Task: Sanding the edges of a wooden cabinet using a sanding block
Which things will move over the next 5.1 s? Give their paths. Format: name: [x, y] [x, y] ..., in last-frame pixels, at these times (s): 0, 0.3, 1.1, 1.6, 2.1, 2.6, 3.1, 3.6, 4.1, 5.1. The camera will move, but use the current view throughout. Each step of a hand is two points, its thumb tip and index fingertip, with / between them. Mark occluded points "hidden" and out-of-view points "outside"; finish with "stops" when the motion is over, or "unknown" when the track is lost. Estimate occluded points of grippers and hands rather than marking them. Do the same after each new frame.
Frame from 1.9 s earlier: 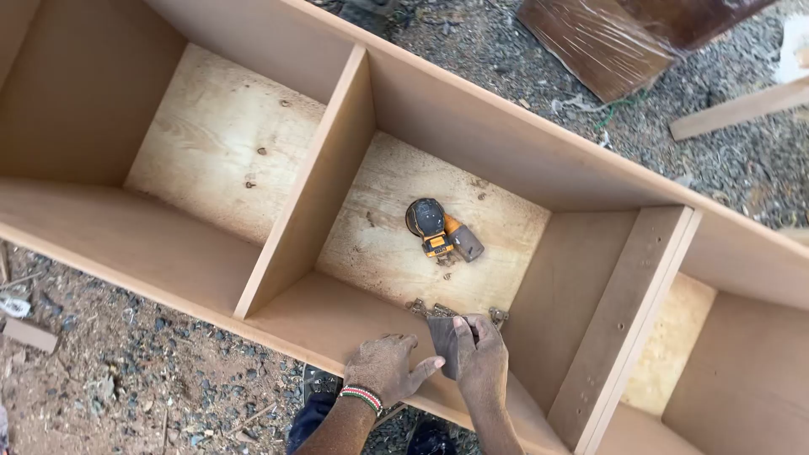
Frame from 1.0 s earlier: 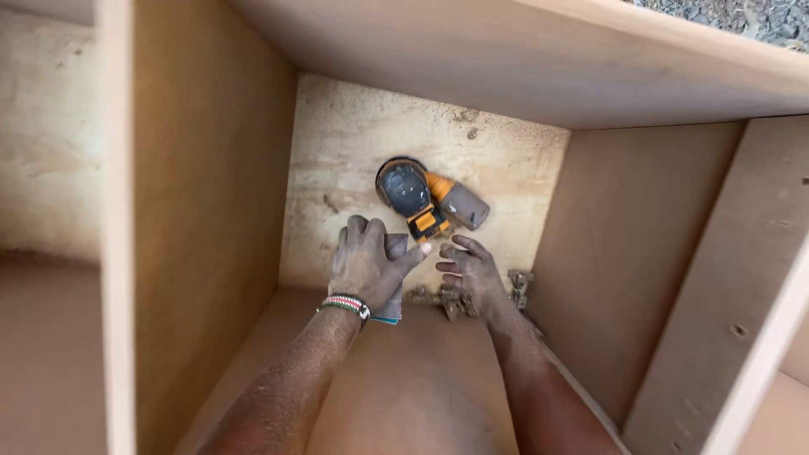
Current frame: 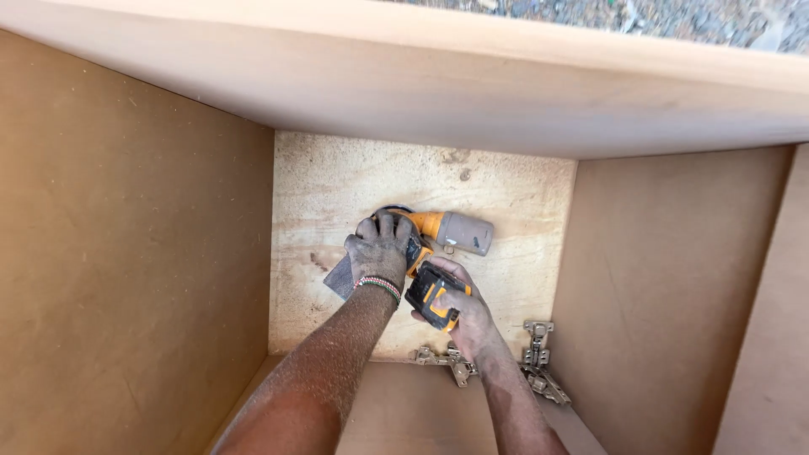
folded sandpaper sanding block: [344, 277] [360, 363] outside outside outside outside outside outside outside outside
black and orange battery pack: [437, 296] [433, 359] outside outside hidden hidden hidden hidden hidden hidden
left hand: [390, 250]/[401, 223] [362, 304]/[336, 256] outside outside outside outside outside outside outside outside
right hand: [433, 304]/[430, 258] [456, 355]/[457, 313] outside outside outside outside outside outside outside outside

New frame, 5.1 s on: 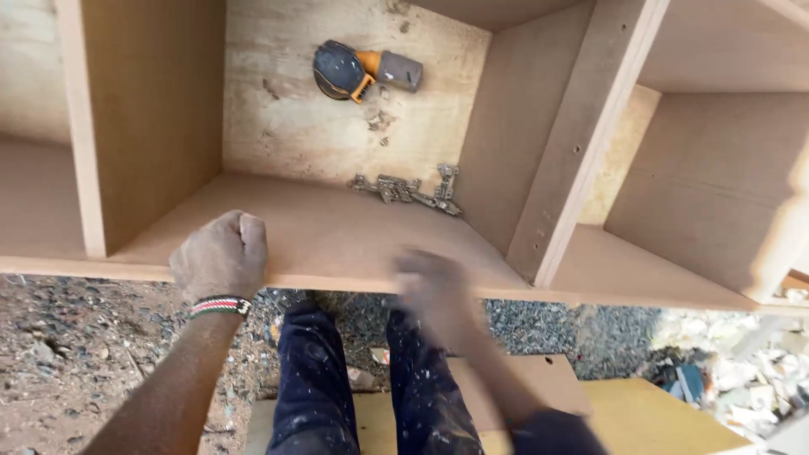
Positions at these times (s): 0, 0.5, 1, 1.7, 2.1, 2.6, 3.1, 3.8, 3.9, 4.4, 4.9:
folded sandpaper sanding block: [420, 273] [481, 276] [438, 263] [242, 253] [241, 253] [298, 258] [249, 263] [246, 273] [176, 220] [272, 266] [290, 257]
left hand: [246, 220]/[247, 242] [245, 223]/[251, 242] outside outside/[2, 272] outside outside [164, 316]/[205, 249] [130, 330]/[186, 245] [132, 327]/[201, 243] [178, 260]/[234, 240] [186, 264]/[234, 244]
right hand: [394, 279]/[397, 253] [466, 266]/[468, 259] [423, 266]/[421, 258] [226, 266]/[232, 241] [226, 277]/[227, 251] [274, 278]/[291, 222] [206, 278]/[216, 195] [254, 272]/[221, 257] [181, 240]/[145, 200] [235, 258]/[249, 225] [292, 282]/[288, 230]

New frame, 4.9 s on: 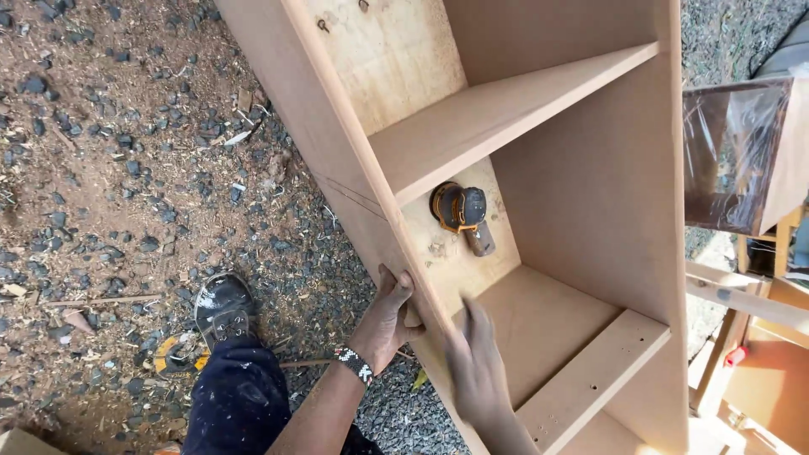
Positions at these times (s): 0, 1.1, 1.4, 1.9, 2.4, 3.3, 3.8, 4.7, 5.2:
folded sandpaper sanding block: [465, 331] [482, 355] [473, 372] [433, 323] [399, 205] [408, 252] [448, 330] [438, 310] [394, 223]
left hand: [412, 270]/[383, 269] [406, 280]/[408, 256] [397, 273]/[390, 284] [418, 330]/[379, 282] [397, 193]/[346, 178] [439, 231]/[364, 224] [473, 323]/[406, 286] [423, 281]/[397, 271] [366, 181]/[373, 197]
right hand: [457, 353]/[477, 309] [465, 347]/[488, 313] [440, 370]/[492, 321] [478, 331]/[448, 284] [481, 340]/[470, 317] [493, 348]/[492, 320] [501, 348]/[511, 320] [497, 351]/[500, 322] [496, 349]/[491, 325]

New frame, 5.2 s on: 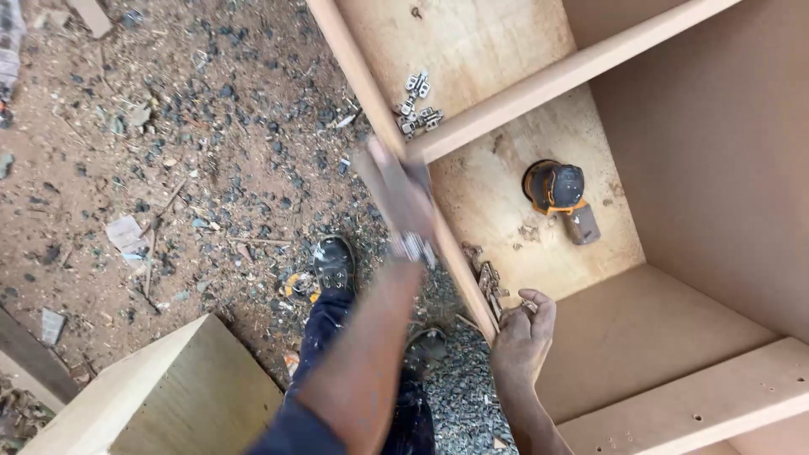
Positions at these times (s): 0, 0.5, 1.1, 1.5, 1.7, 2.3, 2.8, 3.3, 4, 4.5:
folded sandpaper sanding block: [404, 179] [367, 106] [436, 207] [507, 267] [447, 246] [460, 284] [404, 193] [448, 275] [406, 210] [320, 177]
left hand: [375, 141]/[387, 156] [363, 70]/[291, 75] [429, 176]/[378, 137] [422, 266]/[443, 232] [374, 162]/[392, 131] [366, 115]/[374, 103] [368, 108]/[372, 104] [365, 104]/[368, 100] [365, 104]/[365, 99] [361, 97]/[374, 102]
right hand: [517, 320]/[520, 297] [523, 325]/[522, 300] [517, 303]/[495, 281] [501, 265]/[483, 256] [444, 287]/[439, 215] [439, 311]/[460, 250] [372, 194]/[404, 155] [435, 272]/[440, 240] [393, 247]/[400, 166] [315, 195]/[304, 135]

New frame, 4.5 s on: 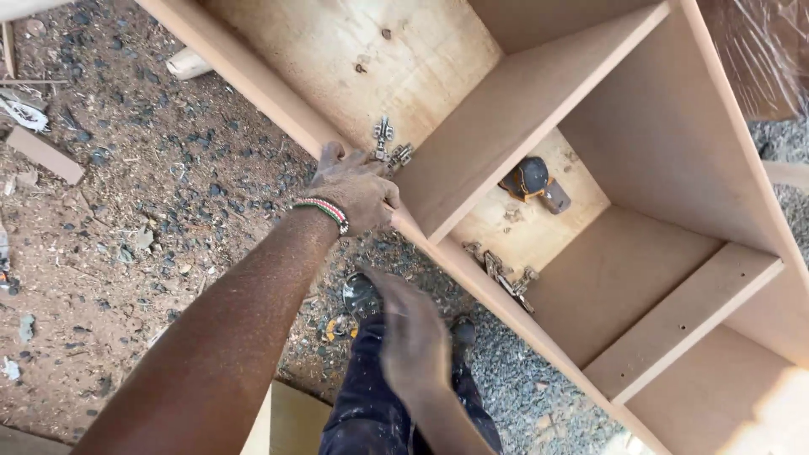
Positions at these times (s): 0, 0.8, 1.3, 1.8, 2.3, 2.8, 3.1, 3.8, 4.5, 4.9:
folded sandpaper sanding block: [389, 293] [502, 293] [458, 261] [485, 287] [396, 220] [384, 232] [340, 139] [381, 184] [360, 167] [398, 209]
left hand: [392, 220]/[397, 213] [423, 185]/[388, 194] [379, 147]/[394, 120] [283, 107]/[234, 72] [231, 59]/[230, 71] [240, 58]/[240, 76] [243, 54]/[246, 81] [263, 81]/[244, 115] outside outside
right hand: [390, 306]/[367, 267] [510, 295]/[531, 270] [439, 258]/[458, 229] [482, 277]/[512, 252] [389, 217]/[400, 191] [365, 196]/[378, 189] [320, 106]/[321, 123] [377, 162]/[363, 180] [348, 215]/[362, 143] [378, 246]/[385, 196]

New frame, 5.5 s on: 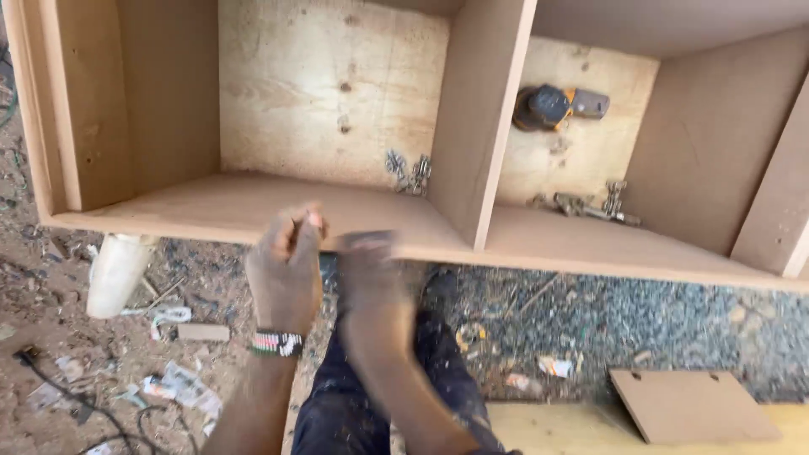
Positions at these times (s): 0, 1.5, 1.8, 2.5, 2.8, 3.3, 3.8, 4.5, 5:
folded sandpaper sanding block: [367, 246] [163, 195] [414, 225] [284, 205] [419, 254] [532, 273] [449, 281] [517, 253] [494, 254]
left hand: [311, 216]/[324, 226] [78, 273]/[94, 260] outside/[17, 228] [243, 181]/[270, 188] [342, 179]/[351, 187] [413, 218]/[400, 233] [423, 208]/[404, 228] [409, 194]/[422, 217] [429, 208]/[422, 230]
right hand: [383, 299]/[361, 245] [139, 221]/[165, 216] [385, 225]/[393, 212] [287, 235]/[293, 240] [380, 253]/[398, 249] [537, 318]/[498, 271] [460, 299]/[433, 253] [529, 237]/[542, 259] [486, 252]/[529, 258]

